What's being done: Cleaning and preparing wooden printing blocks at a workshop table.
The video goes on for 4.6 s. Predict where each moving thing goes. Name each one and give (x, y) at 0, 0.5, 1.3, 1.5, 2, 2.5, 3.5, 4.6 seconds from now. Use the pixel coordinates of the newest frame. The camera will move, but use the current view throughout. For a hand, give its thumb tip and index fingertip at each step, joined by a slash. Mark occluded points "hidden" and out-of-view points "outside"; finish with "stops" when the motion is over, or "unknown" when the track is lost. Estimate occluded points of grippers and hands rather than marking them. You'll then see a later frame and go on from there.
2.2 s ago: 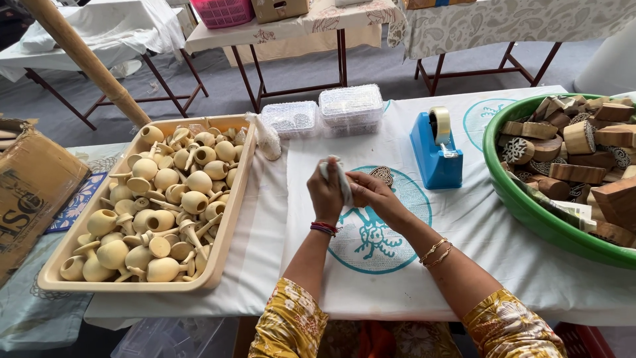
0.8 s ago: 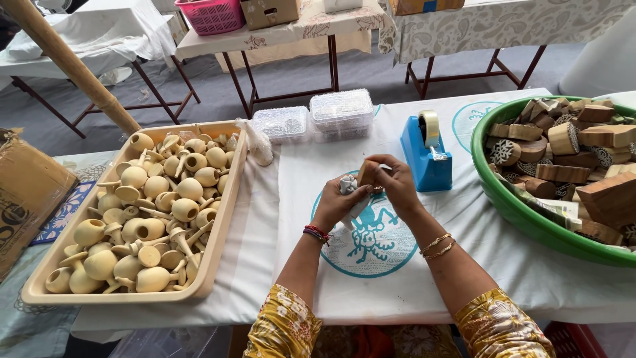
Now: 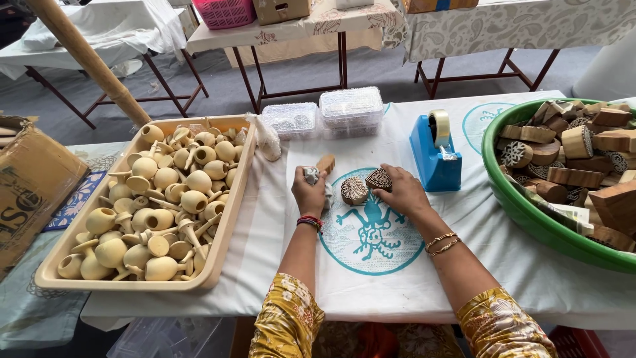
small white wiping cloth: (314, 179) (299, 176) (302, 187) (307, 179) (346, 180) (339, 176) (344, 187) (343, 170)
oblong leaf-shaped wooden printing block: (325, 165) (326, 180) stops
heart-shaped wooden printing block: (379, 180) (376, 171) (369, 169) (368, 169) hidden hidden hidden (358, 174)
left hand: (324, 171)/(312, 172) (310, 168)/(302, 172) (304, 178)/(292, 179) (316, 170)/(301, 167) (349, 169)/(349, 159) (338, 165)/(343, 164) (345, 162)/(343, 172) (328, 163)/(347, 158)
right hand: (373, 192)/(383, 165) (377, 171)/(378, 167) (379, 163)/(366, 167) (380, 164)/(365, 168) (357, 177)/(341, 187) (351, 185)/(337, 179) (354, 187)/(336, 185) (352, 189)/(364, 162)

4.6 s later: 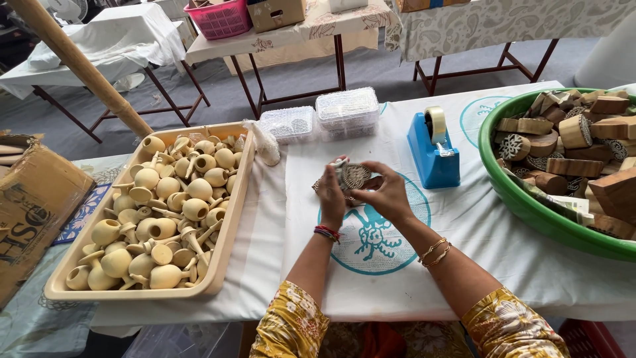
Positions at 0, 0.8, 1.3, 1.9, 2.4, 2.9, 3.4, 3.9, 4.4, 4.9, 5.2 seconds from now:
small white wiping cloth: (341, 173) (343, 177) (325, 166) (329, 172) (335, 172) (345, 173) (339, 185) (331, 183) stops
heart-shaped wooden printing block: (356, 176) (356, 174) (343, 187) (343, 190) (348, 189) (360, 165) (355, 186) (350, 182) (347, 189) stops
left hand: (324, 167)/(344, 160) (327, 166)/(342, 156) (317, 161)/(330, 158) (318, 165)/(331, 161) (328, 166)/(338, 164) (347, 169)/(347, 154) (324, 165)/(339, 173) (326, 165)/(331, 181) (319, 170)/(337, 178) (321, 168)/(331, 182) (320, 164)/(333, 180)
right hand: (350, 192)/(361, 164) (353, 190)/(360, 162) (343, 208)/(344, 177) (342, 210)/(343, 180) (346, 207)/(349, 179) (367, 168)/(361, 153) (357, 181)/(351, 165) (345, 199)/(346, 170) (351, 203)/(341, 173) (346, 208)/(341, 173) (349, 212)/(344, 172)

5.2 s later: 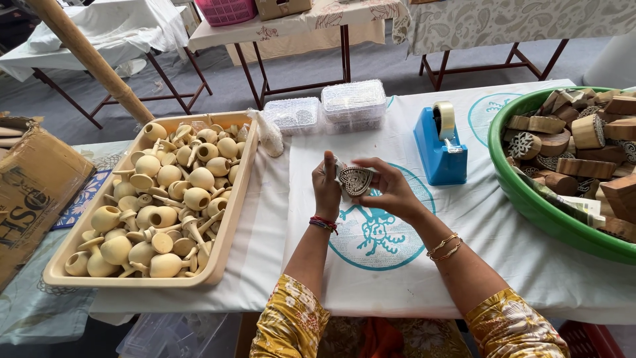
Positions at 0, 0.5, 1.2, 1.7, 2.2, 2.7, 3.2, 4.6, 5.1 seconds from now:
small white wiping cloth: (341, 175) (349, 170) (354, 170) (341, 160) (342, 173) (359, 172) (338, 174) (338, 182) (364, 167)
heart-shaped wooden printing block: (356, 180) (373, 160) (372, 159) (355, 178) (357, 179) (382, 156) (354, 177) (351, 178) (385, 167)
left hand: (327, 153)/(341, 170) (356, 161)/(356, 161) (344, 164)/(353, 144) (324, 158)/(338, 142) (327, 161)/(338, 144) (346, 160)/(356, 144) (330, 158)/(339, 166) (318, 158)/(328, 152) (373, 170)/(361, 156)
right hand: (355, 203)/(353, 163) (368, 168)/(370, 144) (370, 166)/(370, 149) (355, 182)/(351, 163) (353, 186)/(348, 171) (385, 153)/(386, 143) (353, 183)/(351, 172) (347, 188)/(350, 176) (376, 164)/(380, 157)

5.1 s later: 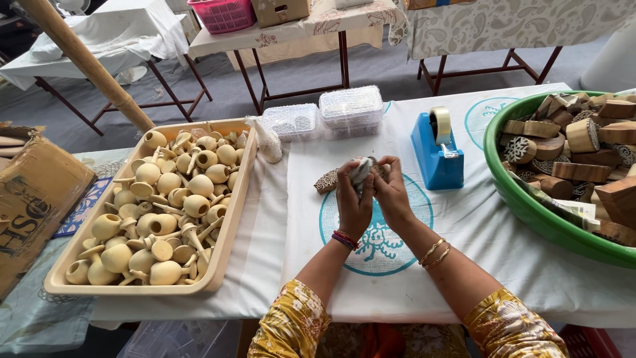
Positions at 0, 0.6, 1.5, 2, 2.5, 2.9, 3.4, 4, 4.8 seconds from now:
small white wiping cloth: (362, 172) (351, 168) (327, 162) (338, 179) (338, 190) (347, 175) (335, 184) (337, 178) (351, 175)
heart-shaped wooden printing block: (383, 172) (363, 181) (383, 175) stops
round carved wooden printing block: (355, 196) (355, 196) (355, 196) (350, 194) (347, 189) (356, 175) (346, 187) (351, 185) (360, 179)
left hand: (370, 175)/(358, 161) (347, 163)/(354, 159) (327, 162)/(323, 153) (329, 163)/(328, 164) (328, 166)/(339, 167) (346, 169)/(351, 158) (333, 163)/(342, 170) (343, 168)/(347, 166) (361, 173)/(360, 160)
right hand: (373, 169)/(378, 162) (358, 189)/(368, 174) (383, 173)/(392, 153) (347, 205)/(349, 177) (344, 210)/(340, 168) (353, 191)/(359, 152) (341, 207)/(342, 171) (346, 202)/(348, 165) (356, 197)/(359, 159)

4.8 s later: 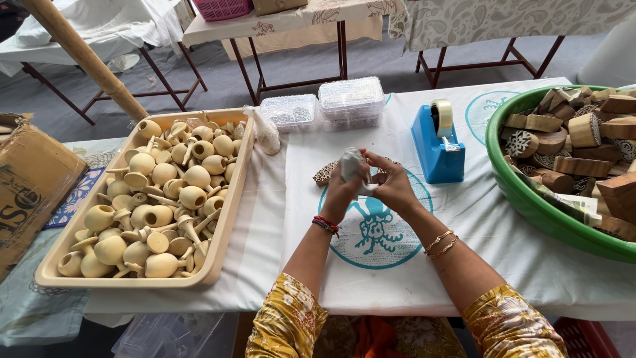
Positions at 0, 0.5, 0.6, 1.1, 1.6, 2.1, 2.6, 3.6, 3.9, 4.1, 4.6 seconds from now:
small white wiping cloth: (353, 167) (333, 168) (348, 167) (369, 181) (347, 166) (343, 170) (361, 181) (357, 181) (363, 180) (351, 183) (356, 181)
round carved wooden printing block: (366, 171) (349, 179) (359, 166) (379, 170) (358, 184) (355, 189) (368, 164) (363, 168) (373, 169) (364, 180) (367, 169)
left hand: (363, 165)/(362, 152) (335, 153)/(343, 151) (352, 157)/(357, 150) (372, 172)/(377, 161) (338, 155)/(345, 150) (335, 154)/(338, 154) (354, 166)/(355, 144) (347, 159)/(357, 155) (361, 164)/(363, 152) (340, 156)/(352, 156) (353, 164)/(360, 157)
right hand: (357, 190)/(361, 151) (344, 205)/(344, 165) (352, 192)/(355, 152) (356, 184)/(362, 153) (347, 196)/(354, 159) (346, 200)/(347, 160) (361, 184)/(365, 148) (356, 191)/(355, 157) (361, 187)/(362, 154) (351, 204)/(347, 166) (355, 183)/(365, 156)

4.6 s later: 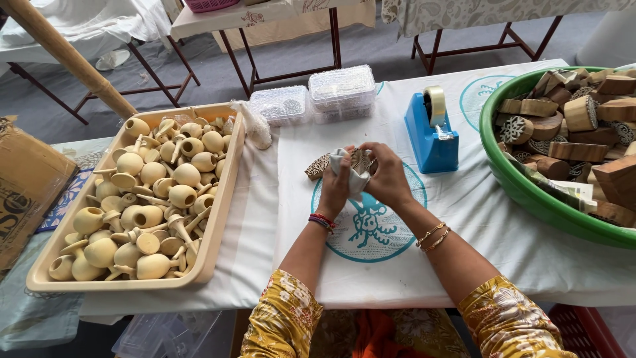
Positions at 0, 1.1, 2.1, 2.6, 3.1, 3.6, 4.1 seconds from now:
small white wiping cloth: (351, 174) (351, 166) (373, 167) (340, 168) (353, 166) (362, 167) (366, 169)
round carved wooden printing block: (363, 161) (361, 153) (373, 147) (358, 178) (361, 164) (364, 149) (366, 151)
left hand: (348, 156)/(355, 149) (349, 157)/(346, 141) (371, 166)/(362, 136) (326, 149)/(338, 151) (341, 148)/(345, 148) (355, 154)/(361, 143) (365, 162)/(365, 141)
right hand: (351, 176)/(360, 148) (362, 158)/(356, 154) (380, 149)/(368, 144) (355, 167)/(347, 175) (362, 171)/(358, 176) (370, 161)/(357, 160) (374, 152)/(362, 154)

